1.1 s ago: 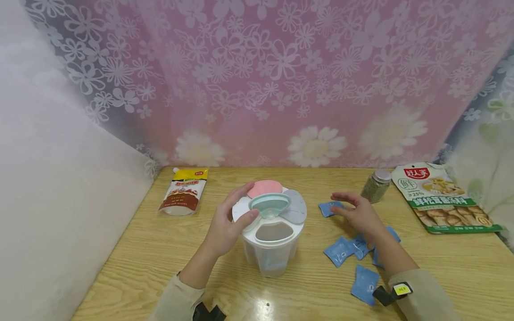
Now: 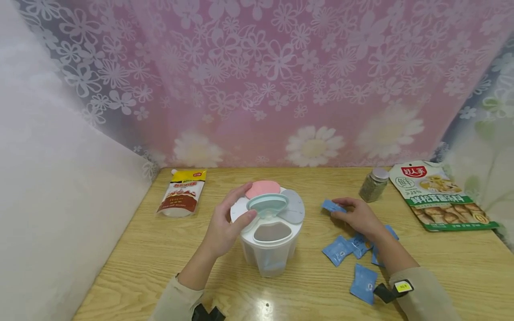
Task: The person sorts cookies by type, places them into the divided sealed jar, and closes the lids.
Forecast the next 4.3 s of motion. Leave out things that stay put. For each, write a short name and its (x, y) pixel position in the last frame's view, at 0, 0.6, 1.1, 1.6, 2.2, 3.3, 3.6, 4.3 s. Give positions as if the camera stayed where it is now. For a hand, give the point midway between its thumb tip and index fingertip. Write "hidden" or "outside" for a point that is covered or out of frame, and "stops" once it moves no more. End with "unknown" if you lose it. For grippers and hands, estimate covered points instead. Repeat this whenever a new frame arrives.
right hand: (336, 206) (338, 201) (341, 204) (338, 200) (334, 208) (282, 221) (286, 222) (319, 227)

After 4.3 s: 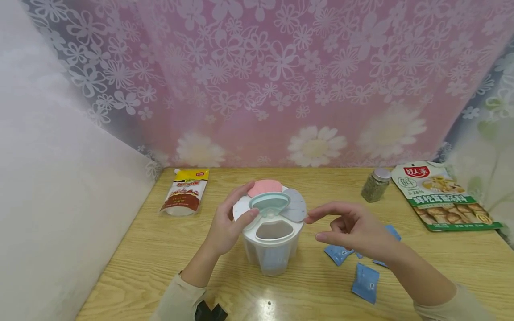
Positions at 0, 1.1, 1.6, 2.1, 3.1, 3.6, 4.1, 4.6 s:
blue cookie packet: (338, 254) (338, 254) (338, 254) (339, 250) (340, 250) (335, 240) (330, 241) (314, 229)
right hand: (320, 225) (345, 241) (343, 247) (341, 247) (345, 242) (347, 232) (346, 231) (339, 222)

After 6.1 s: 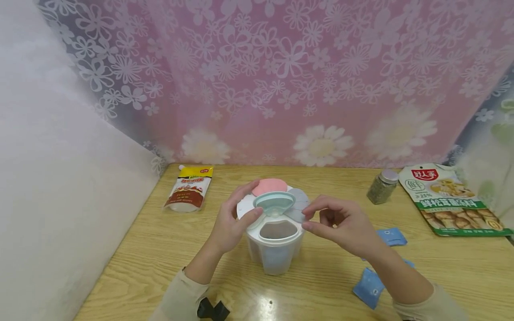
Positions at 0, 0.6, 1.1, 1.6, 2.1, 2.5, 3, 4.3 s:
blue cookie packet: (369, 288) (369, 288) (369, 288) (369, 288) (369, 288) (370, 287) (366, 280) (352, 245)
right hand: (312, 221) (335, 229) (351, 243) (366, 256) (376, 272) (376, 276) (373, 279) (362, 246)

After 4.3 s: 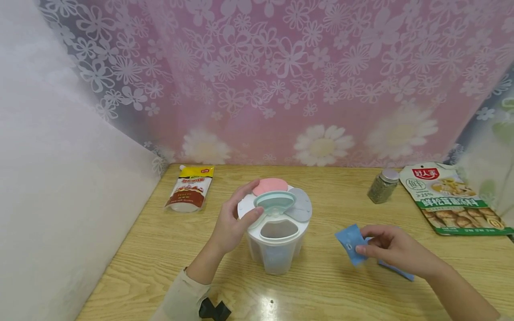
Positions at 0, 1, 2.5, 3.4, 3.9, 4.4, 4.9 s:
blue cookie packet: (353, 244) (314, 211) hidden hidden hidden hidden hidden
right hand: (362, 245) (325, 211) (300, 218) (347, 226) (363, 234) (369, 242) (369, 241)

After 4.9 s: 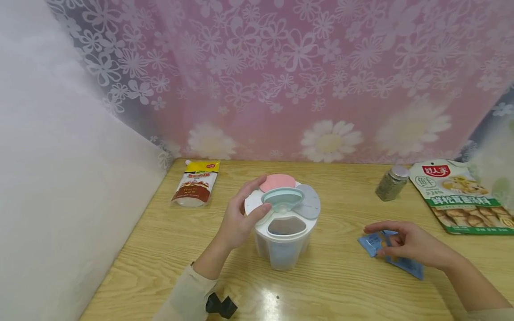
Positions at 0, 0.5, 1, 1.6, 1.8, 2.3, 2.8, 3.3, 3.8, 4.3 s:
blue cookie packet: (373, 243) (374, 244) (374, 241) (373, 241) (370, 242) (359, 238) (349, 244) (318, 229) (295, 211) (284, 233)
right hand: (377, 239) (373, 241) (370, 237) (372, 231) (372, 230) (367, 225) (359, 226) (333, 212) (316, 202) (309, 211)

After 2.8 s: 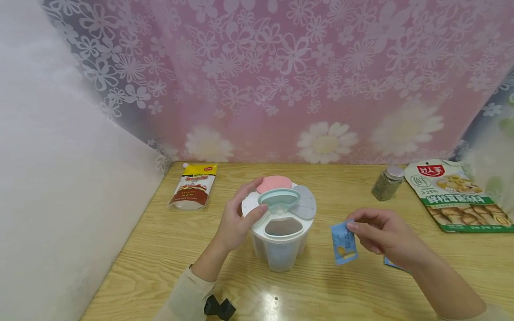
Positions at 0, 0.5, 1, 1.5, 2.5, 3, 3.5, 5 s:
blue cookie packet: (345, 243) (313, 228) (290, 211) (281, 234) stops
blue cookie packet: (390, 262) (390, 262) (390, 262) (390, 262) (390, 262) (390, 262) (390, 262) (403, 262)
right hand: (355, 225) (328, 211) (311, 202) (305, 212) (350, 225) (371, 237) (391, 246) (398, 244)

